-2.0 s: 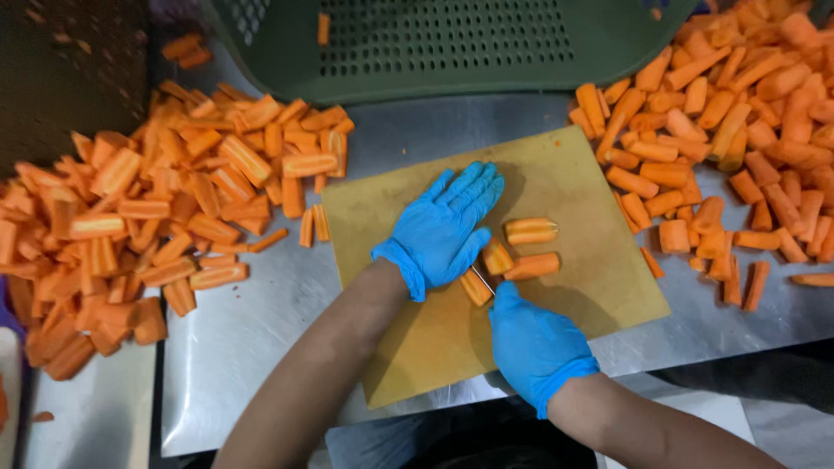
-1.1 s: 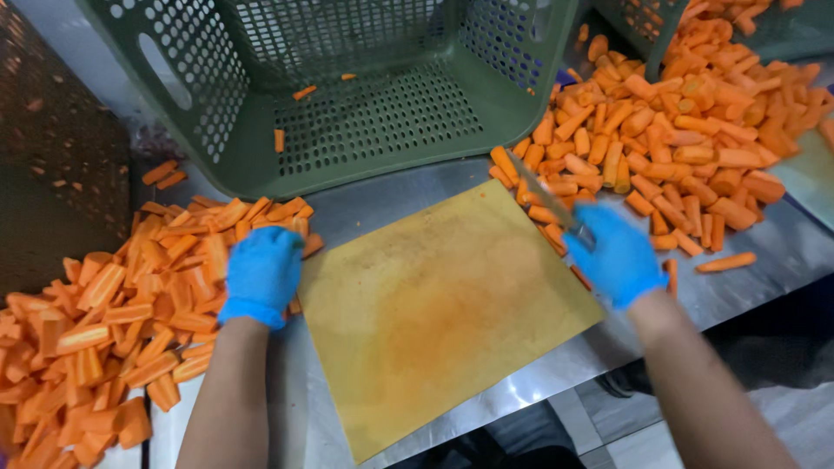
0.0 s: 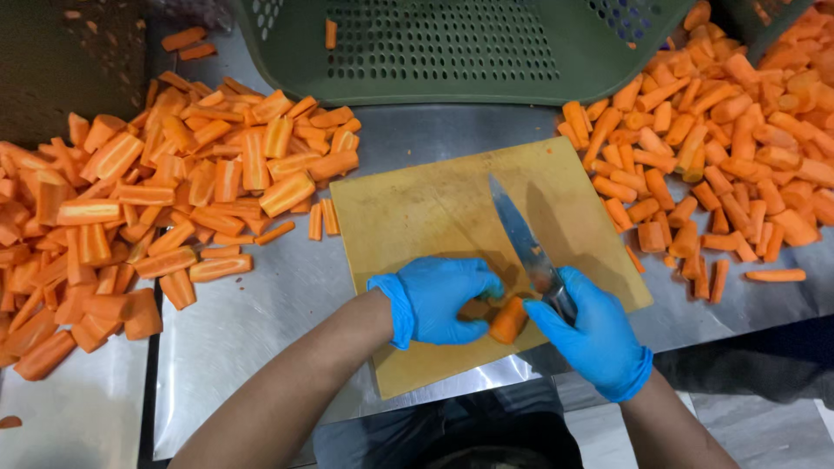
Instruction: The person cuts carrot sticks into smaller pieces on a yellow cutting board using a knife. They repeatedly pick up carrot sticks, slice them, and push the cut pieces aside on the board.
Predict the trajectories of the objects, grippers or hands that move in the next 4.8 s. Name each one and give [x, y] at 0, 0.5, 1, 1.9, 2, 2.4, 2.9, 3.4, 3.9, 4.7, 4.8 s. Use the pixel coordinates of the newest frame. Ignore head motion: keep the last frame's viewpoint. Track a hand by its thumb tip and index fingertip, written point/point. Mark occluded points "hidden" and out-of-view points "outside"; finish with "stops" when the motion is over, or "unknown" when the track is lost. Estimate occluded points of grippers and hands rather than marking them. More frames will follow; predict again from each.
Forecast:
kitchen knife: [532, 257] [534, 248] [539, 244] [494, 275] [501, 280] [498, 299] [513, 272] [504, 286] [477, 287] [618, 171] [608, 167]
thick carrot piece: [508, 319] [511, 318] [493, 279] [491, 289] [491, 289] [491, 289] [491, 289] [491, 289] [491, 289] [497, 255] [497, 250]
left hand: [490, 337]/[489, 297] [490, 317]/[502, 284] [498, 304]/[498, 271] [456, 296]/[435, 260] [482, 309]/[494, 235] [479, 321]/[489, 243] [487, 318]/[512, 221] [480, 315]/[519, 234] [482, 322]/[500, 232] [476, 280]/[505, 250] [483, 269]/[511, 249]
right hand: [529, 307]/[550, 300] [532, 306]/[540, 288] [551, 294]/[547, 282] [518, 312]/[534, 312] [519, 313]/[534, 312] [512, 326]/[522, 322] [534, 309]/[546, 306] [529, 317]/[538, 302] [504, 319]/[517, 312] [617, 206]/[630, 196] [608, 195]/[619, 184]

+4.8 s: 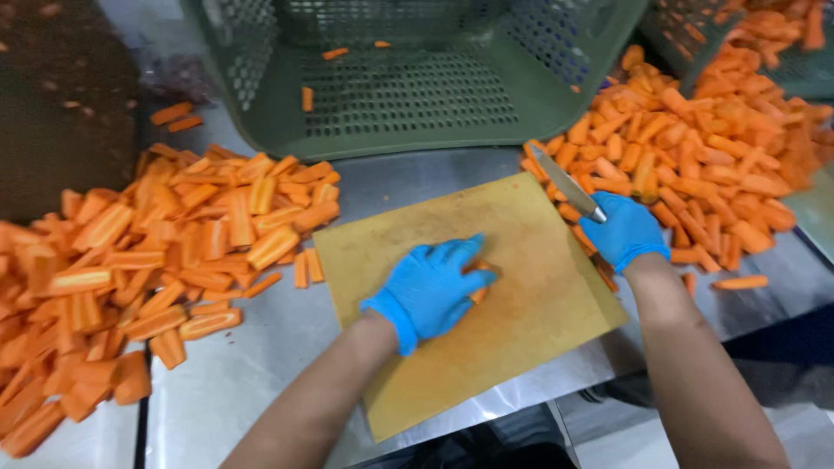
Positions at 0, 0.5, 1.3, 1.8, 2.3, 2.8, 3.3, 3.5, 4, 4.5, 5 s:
kitchen knife: [576, 194] [581, 188] [514, 272] [507, 270] [472, 304] [471, 303] [480, 319] [480, 318] [493, 304] [481, 329] [475, 333]
thick carrot piece: [478, 281] [318, 201] hidden hidden hidden hidden hidden hidden hidden hidden hidden
carrot piece: hidden hidden [454, 329] [469, 305] [469, 321] [473, 313] stops
left hand: [469, 301]/[494, 279] [353, 223]/[352, 217] [438, 349]/[481, 304] [471, 322]/[477, 294] [458, 343]/[458, 321] [446, 339]/[433, 295] [463, 345]/[487, 272] [471, 345]/[482, 277] [474, 363]/[488, 267] [455, 359]/[507, 280] [461, 345]/[485, 276]
right hand: [580, 220]/[589, 208] [572, 225]/[584, 212] [509, 310]/[516, 286] [507, 309]/[504, 290] [502, 347]/[507, 331] [508, 341]/[518, 333] [497, 348]/[512, 342] [497, 344]/[505, 334] [510, 333]/[520, 323] [502, 343]/[506, 332] [496, 349]/[507, 342]

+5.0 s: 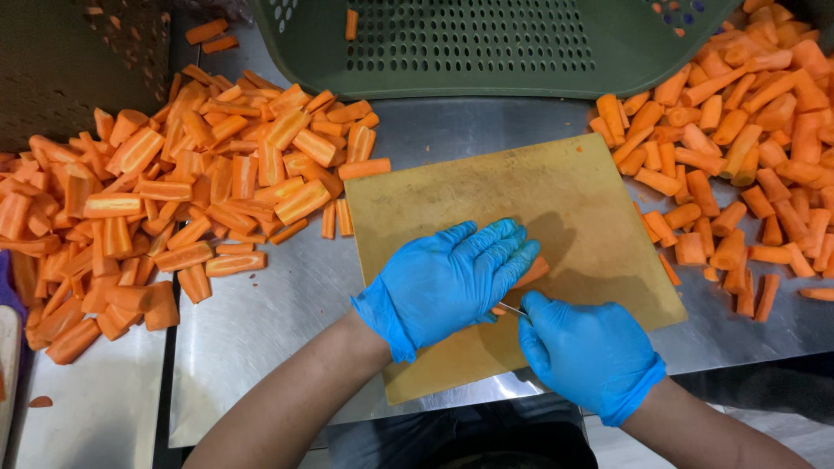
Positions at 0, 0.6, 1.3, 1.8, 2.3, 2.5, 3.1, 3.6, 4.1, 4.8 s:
kitchen knife: [506, 306] [494, 299] [485, 286] [481, 281] [505, 293] [514, 298] [700, 146] [704, 148] [533, 221] [502, 265]
carrot piece: [513, 289] [513, 289] [513, 289] [513, 289] [513, 287] [523, 271] [505, 241] hidden hidden hidden
carrot piece: hidden hidden hidden hidden hidden hidden hidden hidden [506, 268] [504, 288]
left hand: [488, 317]/[527, 249] [483, 316]/[521, 244] [501, 316]/[522, 229] [489, 307]/[527, 256] [484, 298]/[496, 278] [483, 300]/[497, 287] [482, 252]/[503, 245] [360, 151]/[360, 118] [517, 301]/[521, 260] [498, 315]/[498, 291]
right hand: [526, 326]/[539, 321] [529, 319]/[533, 315] [516, 316]/[523, 293] [503, 309]/[507, 290] [492, 314]/[493, 307] [542, 321]/[540, 311] [678, 172]/[711, 170] [684, 191]/[715, 174] [540, 289]/[540, 263] [533, 312]/[543, 300]

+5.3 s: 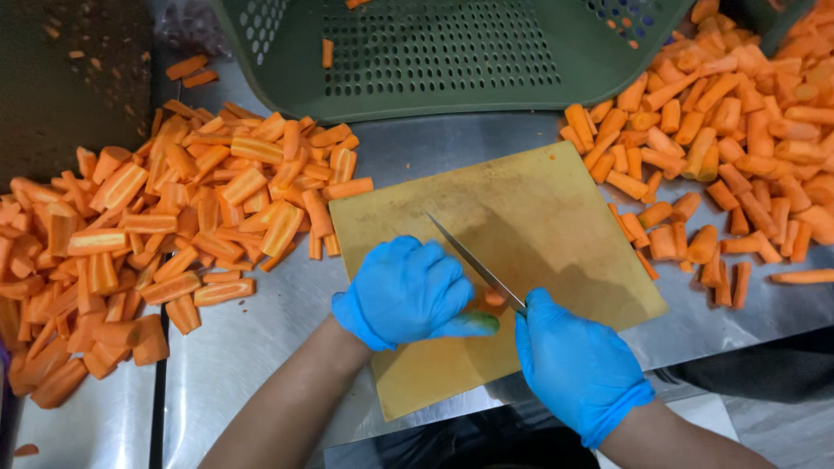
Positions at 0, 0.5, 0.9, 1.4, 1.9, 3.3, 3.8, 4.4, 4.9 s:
kitchen knife: [489, 278] [501, 298] [505, 301] [477, 282] [481, 280] [484, 314] [640, 250] [692, 160] [509, 276]
carrot piece: [493, 298] [493, 298] [493, 298] [487, 297] [493, 291] [493, 291] [504, 291] [306, 155] hidden
left hand: [482, 329]/[455, 283] [487, 322]/[494, 257] [485, 327]/[505, 267] [487, 329]/[492, 310] [474, 333]/[473, 302] [490, 344]/[502, 276] [474, 322]/[500, 300] [369, 205]/[327, 141] [498, 330]/[501, 303]
right hand: [521, 322]/[541, 322] [521, 330]/[536, 329] [519, 327]/[530, 318] [509, 327]/[519, 318] [514, 325]/[530, 322] [508, 351]/[513, 333] [645, 280]/[658, 275] [680, 193]/[693, 190] [532, 329]/[517, 311]

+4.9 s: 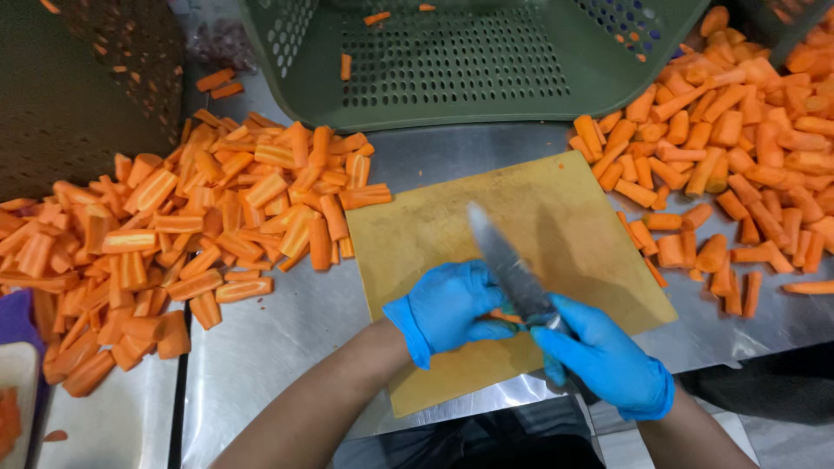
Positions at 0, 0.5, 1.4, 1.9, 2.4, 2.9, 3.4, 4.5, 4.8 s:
kitchen knife: [519, 283] [506, 298] [521, 299] [507, 307] [512, 302] [510, 308] [503, 315] [689, 220] [611, 172]
carrot piece: [504, 314] [501, 310] [504, 299] [504, 299] [504, 299] [504, 299] [504, 299] [491, 262] [366, 171]
left hand: [506, 336]/[510, 310] [491, 329]/[501, 304] [496, 327]/[500, 270] [492, 329]/[493, 263] [498, 340]/[511, 254] [495, 334]/[525, 250] [497, 334]/[520, 260] [483, 289]/[499, 267] [373, 201]/[355, 148]
right hand: [541, 335]/[526, 318] [535, 335]/[548, 333] [541, 330]/[548, 314] [532, 336]/[543, 325] [527, 321]/[542, 317] [526, 334]/[542, 329] [529, 344]/[539, 344] [699, 259]/[710, 246] [618, 197]/[625, 179]

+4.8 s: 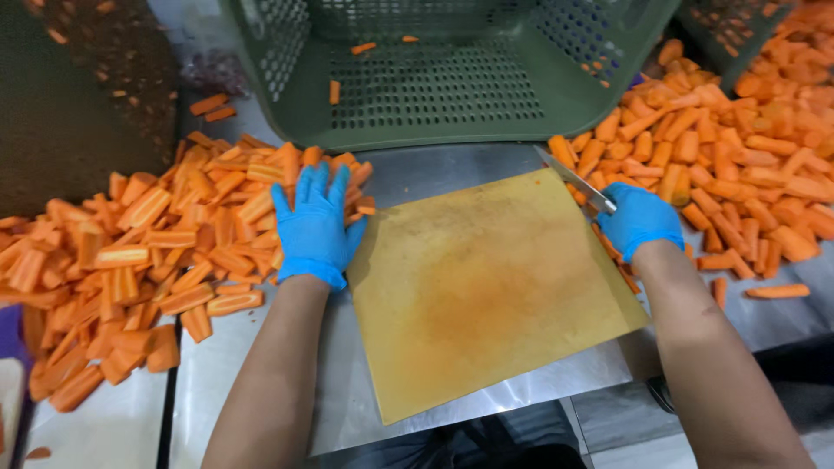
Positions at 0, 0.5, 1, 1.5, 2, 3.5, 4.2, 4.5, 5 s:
kitchen knife: [586, 189] [530, 277] [502, 323] [509, 342] [484, 336] [501, 354] [663, 294] [635, 235] [541, 292]
carrot piece: [354, 189] [372, 199] [372, 199] [372, 199] [372, 199] [372, 199] [372, 199] hidden hidden
carrot piece: hidden [512, 325] [498, 343] [497, 334] [497, 334] [497, 334] [500, 305] [369, 183] [354, 169]
left hand: [361, 218]/[343, 168] [497, 356]/[501, 304] [487, 361]/[494, 335] [483, 366]/[523, 297] [491, 373]/[506, 278] [490, 385]/[520, 306] [476, 329]/[505, 315] [372, 226]/[386, 209] [482, 332]/[502, 281]
right hand: [594, 212]/[599, 195] [526, 335]/[522, 323] [526, 366]/[536, 350] [520, 367]/[534, 360] [517, 375]/[523, 363] [521, 385]/[527, 375] [677, 332]/[687, 320] [629, 267]/[645, 234] [543, 335]/[548, 289]

